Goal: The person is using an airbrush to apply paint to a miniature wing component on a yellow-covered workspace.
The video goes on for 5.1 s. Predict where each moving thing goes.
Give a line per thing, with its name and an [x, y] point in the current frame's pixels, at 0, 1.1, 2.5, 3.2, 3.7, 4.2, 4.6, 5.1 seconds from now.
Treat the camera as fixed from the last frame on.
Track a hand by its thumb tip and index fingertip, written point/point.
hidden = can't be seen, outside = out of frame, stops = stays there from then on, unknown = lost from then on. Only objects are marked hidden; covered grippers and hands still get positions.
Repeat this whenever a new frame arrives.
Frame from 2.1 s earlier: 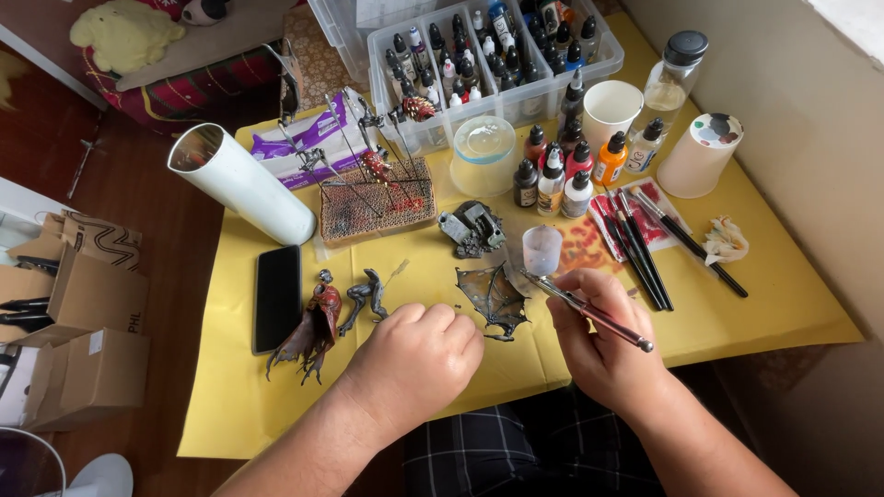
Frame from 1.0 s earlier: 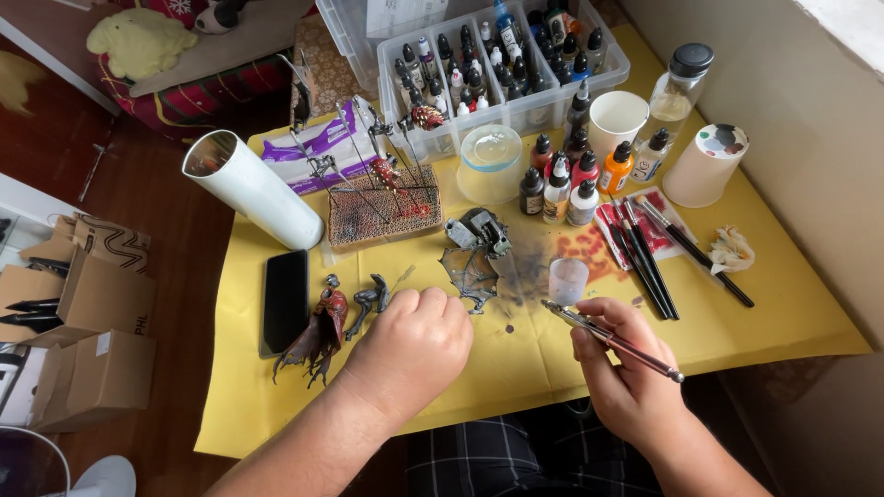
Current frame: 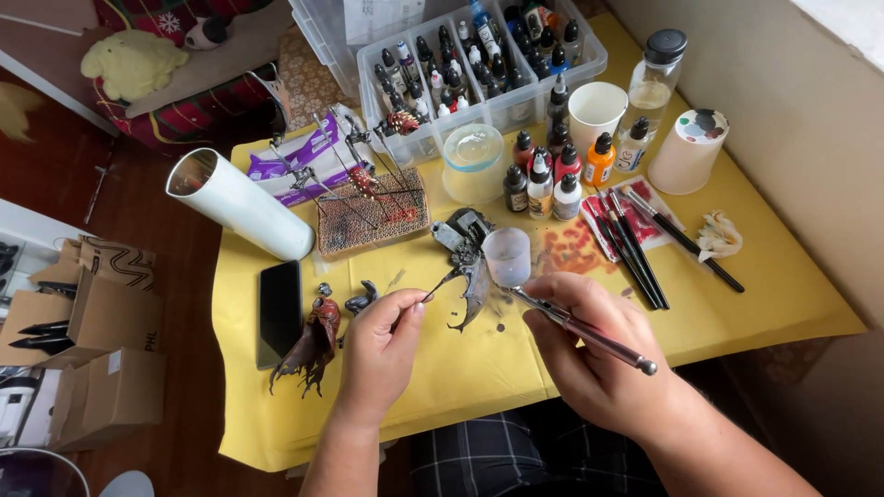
silver and red airbrush with translucent cup: [566, 319] [562, 313] [555, 333] [561, 323] [564, 305] [563, 327] [555, 334] [567, 323]
right hand: [534, 319]/[535, 290] [529, 309]/[537, 293] [530, 335]/[528, 304] [534, 325]/[541, 306] [538, 306]/[549, 291] [535, 327]/[537, 301] [528, 335]/[533, 314] [540, 323]/[548, 306]

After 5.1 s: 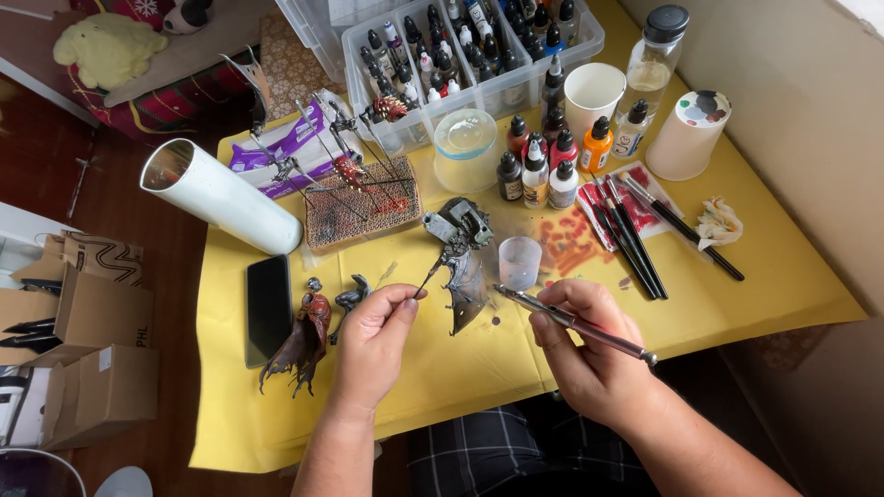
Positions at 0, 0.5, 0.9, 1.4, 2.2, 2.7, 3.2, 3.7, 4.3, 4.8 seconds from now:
silver and red airbrush with translucent cup: [568, 319] [569, 297] [555, 336] [550, 332] [576, 303] [576, 301] [577, 299] [575, 300] [578, 300] [580, 349]
gray miniature bat wing on a thin rod: [466, 287] [465, 289] [463, 285] [460, 282] [447, 261] [446, 245] [450, 238] [450, 243] [448, 253] [432, 257]
left hand: [411, 302]/[423, 292] [411, 305]/[423, 295] [410, 296]/[423, 288] [408, 293]/[419, 286] [409, 301]/[418, 302] [425, 282]/[421, 262] [423, 262]/[426, 255] [432, 263]/[430, 245] [412, 254]/[420, 235] [377, 247]/[391, 233]
right hand: [539, 320]/[547, 302] [544, 298]/[551, 283] [524, 333]/[525, 304] [521, 331]/[527, 313] [556, 307]/[561, 283] [559, 305]/[562, 280] [560, 307]/[562, 280] [559, 305]/[560, 281] [558, 305]/[560, 280] [547, 346]/[550, 310]

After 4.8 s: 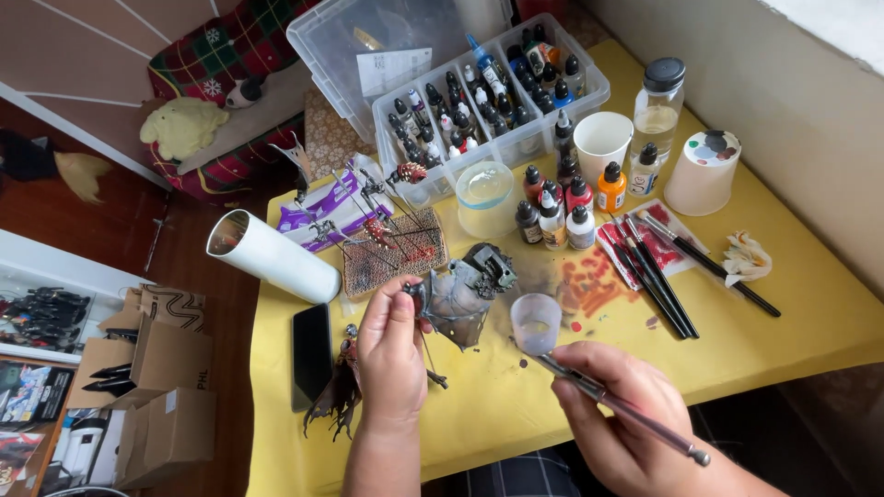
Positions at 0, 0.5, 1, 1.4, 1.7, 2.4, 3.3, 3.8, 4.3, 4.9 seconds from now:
silver and red airbrush with translucent cup: [597, 392] [566, 373] [568, 357] [585, 340] [596, 329] [559, 369] [561, 373] [566, 375] [570, 387] [582, 373]
gray miniature bat wing on a thin rod: [456, 304] [460, 294] [465, 295] [465, 295] [461, 293] [470, 273] [462, 275] [457, 277] [451, 280] [450, 281]
left hand: [405, 297]/[417, 283] [420, 294]/[434, 278] [418, 293]/[431, 278] [415, 294]/[429, 280] [410, 293]/[423, 279] [434, 283]/[447, 267] [421, 275]/[432, 262] [408, 276]/[418, 261] [397, 271]/[407, 274] [397, 271]/[407, 272]
right hand: [564, 389]/[565, 353] [529, 366]/[533, 339] [538, 356]/[548, 331] [555, 339]/[567, 321] [569, 325]/[578, 307] [520, 359]/[531, 337] [527, 366]/[536, 346] [534, 371]/[539, 351] [533, 380]/[538, 360] [554, 368]/[559, 350]

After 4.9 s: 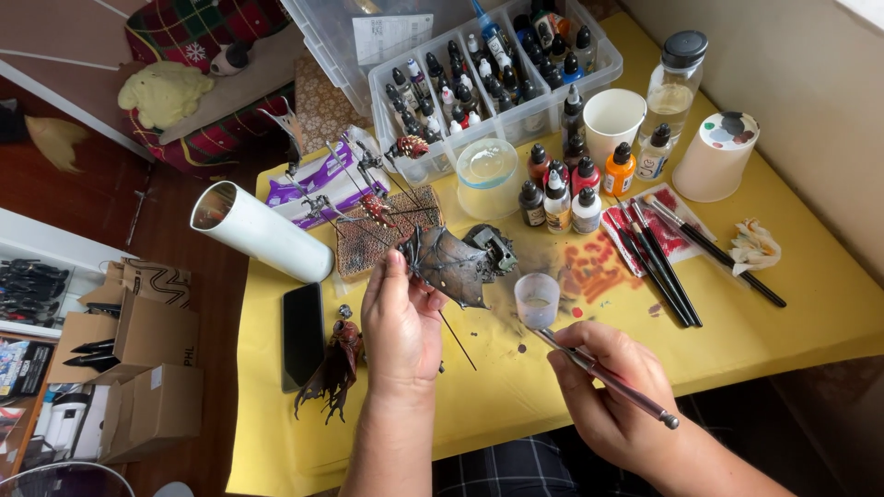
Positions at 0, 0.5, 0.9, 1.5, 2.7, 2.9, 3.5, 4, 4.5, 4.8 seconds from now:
silver and red airbrush with translucent cup: [588, 364] [627, 344] [626, 330] [615, 328] stops
gray miniature bat wing on a thin rod: [450, 265] [453, 273] [415, 275] [307, 348] [219, 229] [223, 226] [274, 214] [269, 212] [278, 234] [278, 231]
left hand: [394, 254]/[405, 254] [392, 266]/[404, 247] [367, 284]/[377, 257] [274, 326]/[286, 307] [212, 271]/[208, 263] [229, 258]/[225, 254] [274, 250]/[272, 244] [281, 242]/[277, 241] [308, 243]/[300, 244] [307, 250]/[301, 250]
right hand: [559, 359]/[565, 340] [603, 341]/[608, 315] [603, 331]/[609, 307] stops

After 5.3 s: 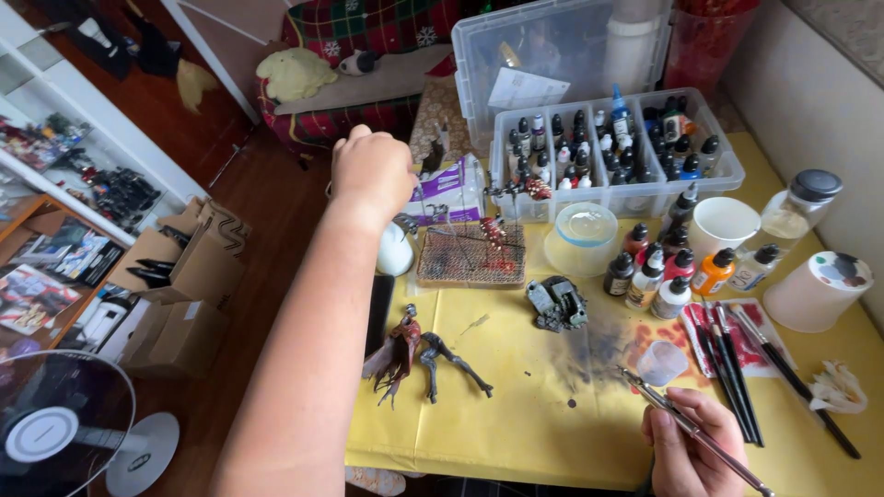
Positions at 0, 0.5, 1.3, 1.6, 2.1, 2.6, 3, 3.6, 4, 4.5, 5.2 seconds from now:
silver and red airbrush with translucent cup: [682, 420] [676, 417] [675, 416] [678, 417] [709, 420] [768, 416] [751, 436] [722, 435] [725, 428] [725, 410] [700, 420]
gray-brown miniature bat wing on a thin rod: [434, 153] [441, 154] [377, 84] [258, 158] [574, 317] [605, 341] [594, 352] [578, 347] [585, 351] [590, 358] [587, 359]
left hand: [409, 176]/[405, 180] [425, 179]/[412, 187] [364, 129]/[370, 122] [337, 176]/[346, 179] [505, 341]/[506, 334] [531, 350]/[528, 349] [524, 348]/[519, 350] [511, 341]/[506, 351] [510, 353]/[506, 362] [512, 355]/[503, 368] [504, 356]/[502, 375]
right hand: [661, 413]/[675, 395] [654, 413]/[668, 392] [652, 411]/[665, 391] [655, 411]/[668, 391] [686, 412]/[697, 390] [735, 401]/[751, 379] [720, 421]/[726, 396] [690, 417]/[706, 405] [694, 413]/[707, 387] [693, 393]/[707, 379] [669, 405]/[685, 394]

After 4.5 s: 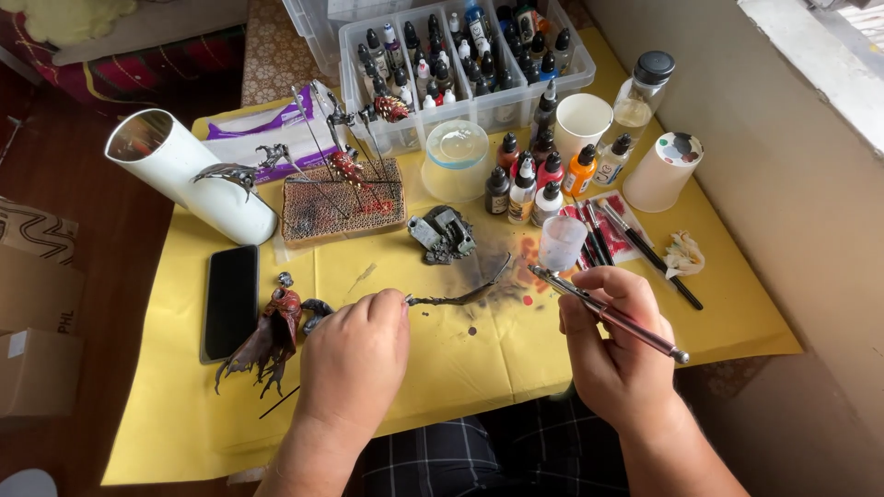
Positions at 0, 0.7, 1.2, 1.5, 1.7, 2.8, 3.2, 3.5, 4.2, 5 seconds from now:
silver and red airbrush with translucent cup: [601, 309] [581, 325] [559, 336] [556, 337] [568, 333] [527, 349] [549, 366] [528, 352] [517, 346] [523, 346]
gray-brown miniature bat wing on a thin rod: [472, 290] [473, 292] [461, 297] [460, 297] [469, 292] [441, 286] [426, 248] [439, 265] stops
left hand: [397, 306]/[391, 322] [390, 308]/[391, 329] [386, 314]/[392, 328] [383, 317]/[392, 327] [381, 322]/[393, 326] [393, 309]/[392, 326] [415, 313]/[416, 322] [448, 329]/[443, 338] stops
right hand: [571, 300]/[583, 283] [553, 318]/[565, 303] [533, 332]/[546, 314] [531, 335]/[543, 315] [541, 327]/[556, 311] [509, 349]/[517, 323] [524, 363]/[534, 331] [503, 349]/[507, 320] [492, 344]/[504, 323] [501, 347]/[511, 329]

